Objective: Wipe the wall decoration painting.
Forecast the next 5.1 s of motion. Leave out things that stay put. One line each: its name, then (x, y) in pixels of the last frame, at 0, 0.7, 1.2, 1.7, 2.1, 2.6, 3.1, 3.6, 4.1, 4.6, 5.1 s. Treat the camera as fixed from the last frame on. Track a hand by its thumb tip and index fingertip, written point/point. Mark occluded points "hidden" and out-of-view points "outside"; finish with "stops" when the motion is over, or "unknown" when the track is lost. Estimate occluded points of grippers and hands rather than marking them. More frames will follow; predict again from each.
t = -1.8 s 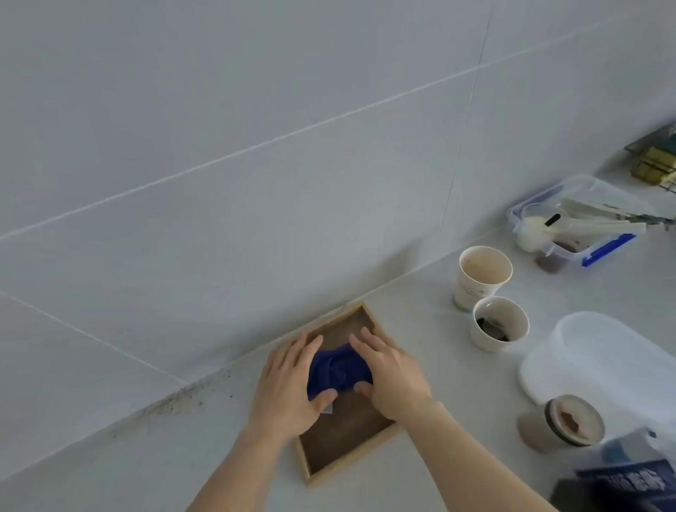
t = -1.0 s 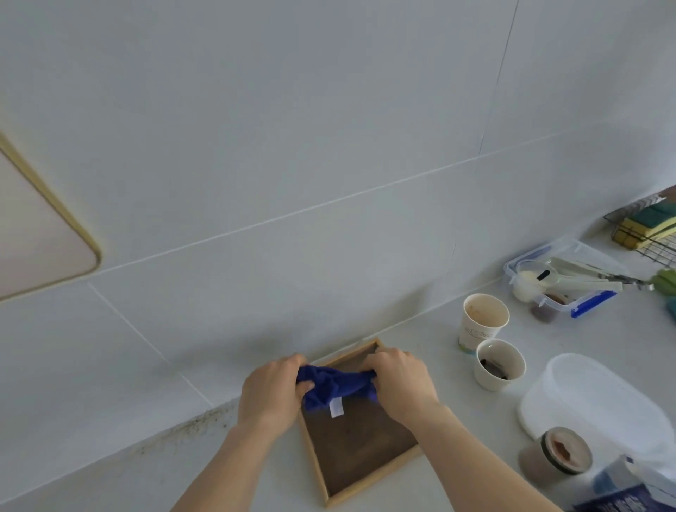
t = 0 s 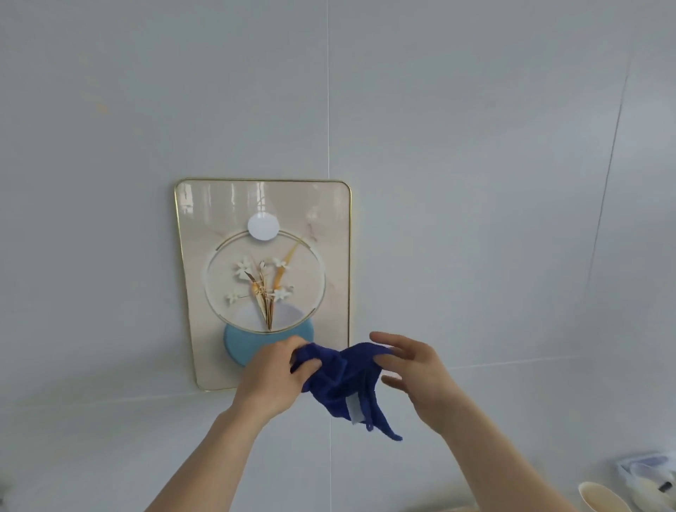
blue rag: (344, 381) (351, 318) (318, 262) (322, 287) (330, 306) (358, 328) (309, 203) (293, 209) (312, 235) (345, 282) (374, 301)
left hand: (318, 358)/(315, 354) (316, 309)/(312, 284) (298, 280)/(285, 248) (298, 280)/(283, 248) (295, 282)/(283, 249) stops
right hand: (380, 361)/(371, 343) (358, 295)/(364, 277) (320, 257)/(320, 242) (328, 291)/(323, 269) (342, 318)/(325, 289) (359, 313)/(358, 306) (315, 199)/(313, 185) (286, 218)/(289, 196) (310, 243)/(307, 229) (360, 297)/(340, 279) (382, 326)/(368, 301)

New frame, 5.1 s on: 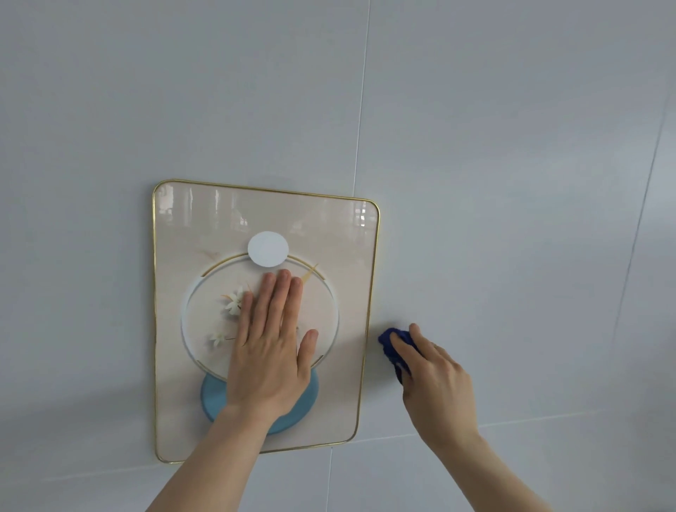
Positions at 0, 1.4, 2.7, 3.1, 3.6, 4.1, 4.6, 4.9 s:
blue rag: (398, 349) (211, 228) (224, 259) (240, 265) (286, 333) (309, 373) outside outside
left hand: (307, 329)/(291, 281) (221, 294)/(160, 224) (221, 300)/(166, 228) (221, 300)/(166, 228) (223, 318)/(167, 230) (215, 356)/(194, 290) (273, 487)/(279, 414) (294, 439)/(289, 422)
right hand: (406, 381)/(390, 349) (210, 237)/(196, 215) (226, 273)/(205, 268) (240, 279)/(222, 273) (289, 342)/(270, 340) (337, 422)/(308, 388) (272, 472)/(274, 435) (309, 474)/(306, 448)

